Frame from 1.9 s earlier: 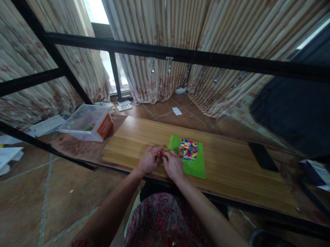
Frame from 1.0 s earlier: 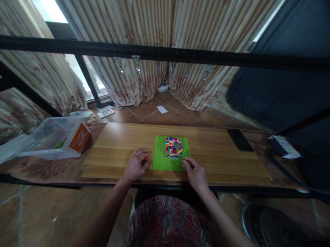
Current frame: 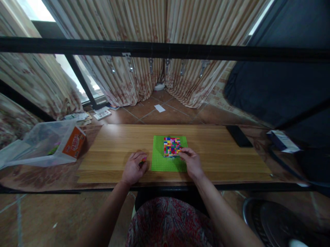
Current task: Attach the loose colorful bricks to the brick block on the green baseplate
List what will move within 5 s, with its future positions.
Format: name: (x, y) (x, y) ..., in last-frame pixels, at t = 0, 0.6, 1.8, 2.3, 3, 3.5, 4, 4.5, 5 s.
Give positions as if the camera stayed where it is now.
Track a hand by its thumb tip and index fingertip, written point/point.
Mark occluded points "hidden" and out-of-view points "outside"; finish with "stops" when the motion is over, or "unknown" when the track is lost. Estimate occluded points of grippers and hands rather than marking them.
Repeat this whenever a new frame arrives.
small toy brick: hidden hidden hidden (179, 157) (180, 150) stops
left hand: (146, 162)/(148, 158) (145, 162)/(148, 158) (142, 161)/(144, 150) (143, 160)/(144, 153) stops
right hand: (179, 152)/(181, 151) (180, 152)/(182, 153) (146, 157)/(143, 159) (179, 160)/(175, 158) (180, 151)/(179, 151) (178, 151)/(181, 151) stops

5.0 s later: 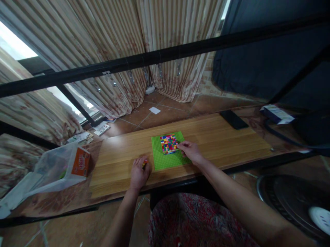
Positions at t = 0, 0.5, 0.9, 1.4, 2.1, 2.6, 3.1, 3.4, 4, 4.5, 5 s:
green baseplate with colorful brick block: (170, 149) (167, 153) (167, 163) stops
left hand: (148, 163)/(148, 158) (137, 163)/(137, 155) (153, 171)/(141, 157) (150, 166)/(146, 157) (149, 164)/(147, 159) (149, 164)/(147, 159) (149, 164)/(147, 159) (150, 165)/(147, 159) (144, 169)/(139, 156) (132, 168)/(129, 158) (136, 165)/(133, 159)
right hand: (176, 145)/(179, 148) (162, 143)/(161, 138) (164, 152)/(162, 147) (147, 160)/(148, 161) (170, 141)/(170, 143) (170, 143)/(169, 146) (169, 144)/(169, 147) (169, 143)/(168, 146) (151, 162)/(149, 163) (151, 162)/(150, 164) (157, 158)/(157, 160)

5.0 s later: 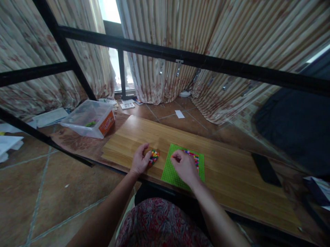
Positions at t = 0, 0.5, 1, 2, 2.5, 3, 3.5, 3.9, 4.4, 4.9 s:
small toy brick: (172, 157) (191, 153) (189, 152) hidden hidden hidden hidden hidden hidden hidden
small orange brick: hidden hidden hidden hidden hidden hidden (159, 155) (174, 157) (196, 155) (190, 153)
left hand: (150, 152)/(149, 145) (151, 152)/(150, 146) (152, 153)/(151, 148) (152, 153)/(152, 148) stops
right hand: (173, 158)/(171, 159) (193, 152)/(192, 154) (190, 152)/(190, 155) (193, 151)/(192, 151) (166, 157)/(160, 157) (159, 157)/(156, 156) (159, 156)/(158, 157) (174, 160)/(172, 160) (196, 155)/(195, 155) (190, 153)/(190, 153)

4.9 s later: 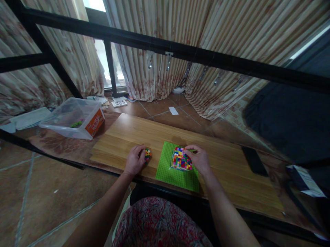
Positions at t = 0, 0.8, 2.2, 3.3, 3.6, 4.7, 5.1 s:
right hand: (184, 150)/(184, 150) (182, 150)/(183, 150) (151, 155)/(149, 157) (150, 157)/(149, 157) (178, 145)/(177, 146) (179, 148)/(178, 150) (179, 148)/(178, 150)

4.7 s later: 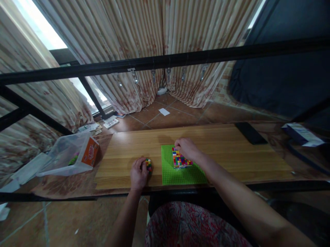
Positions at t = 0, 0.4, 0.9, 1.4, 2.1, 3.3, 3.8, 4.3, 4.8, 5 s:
small white brick: hidden hidden hidden hidden (155, 163) (184, 147) (183, 147) (183, 146) hidden hidden
left hand: (145, 162)/(147, 160) (144, 162)/(147, 160) (148, 168)/(146, 157) (153, 169)/(148, 153) (151, 166)/(152, 157) (150, 166)/(152, 158) (150, 167)/(152, 158) (151, 168)/(151, 158) stops
right hand: (176, 148)/(176, 150) (176, 148)/(176, 150) (157, 160)/(154, 162) (151, 161)/(149, 163) (157, 163)/(155, 165) (185, 147)/(184, 150) (184, 148)/(184, 150) (183, 147)/(182, 146) (155, 163)/(152, 164) (151, 163)/(150, 165)

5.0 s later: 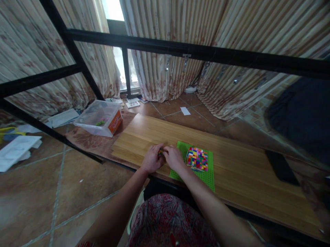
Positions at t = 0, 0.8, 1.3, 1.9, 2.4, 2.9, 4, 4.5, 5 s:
small toy brick: hidden (167, 158) (198, 161) (208, 151) (203, 150) hidden hidden hidden hidden
left hand: (161, 157)/(165, 146) (160, 157)/(164, 146) (150, 147)/(151, 139) (152, 146)/(152, 139) (153, 144)/(153, 140) (154, 145)/(153, 140) (157, 149)/(159, 151) (161, 144)/(162, 148) (164, 143)/(165, 147)
right hand: (164, 152)/(161, 153) (168, 158)/(167, 159) (199, 162)/(197, 162) (209, 152)/(204, 151) (204, 151)/(200, 141) (203, 150)/(196, 142) (223, 168)/(221, 164) stops

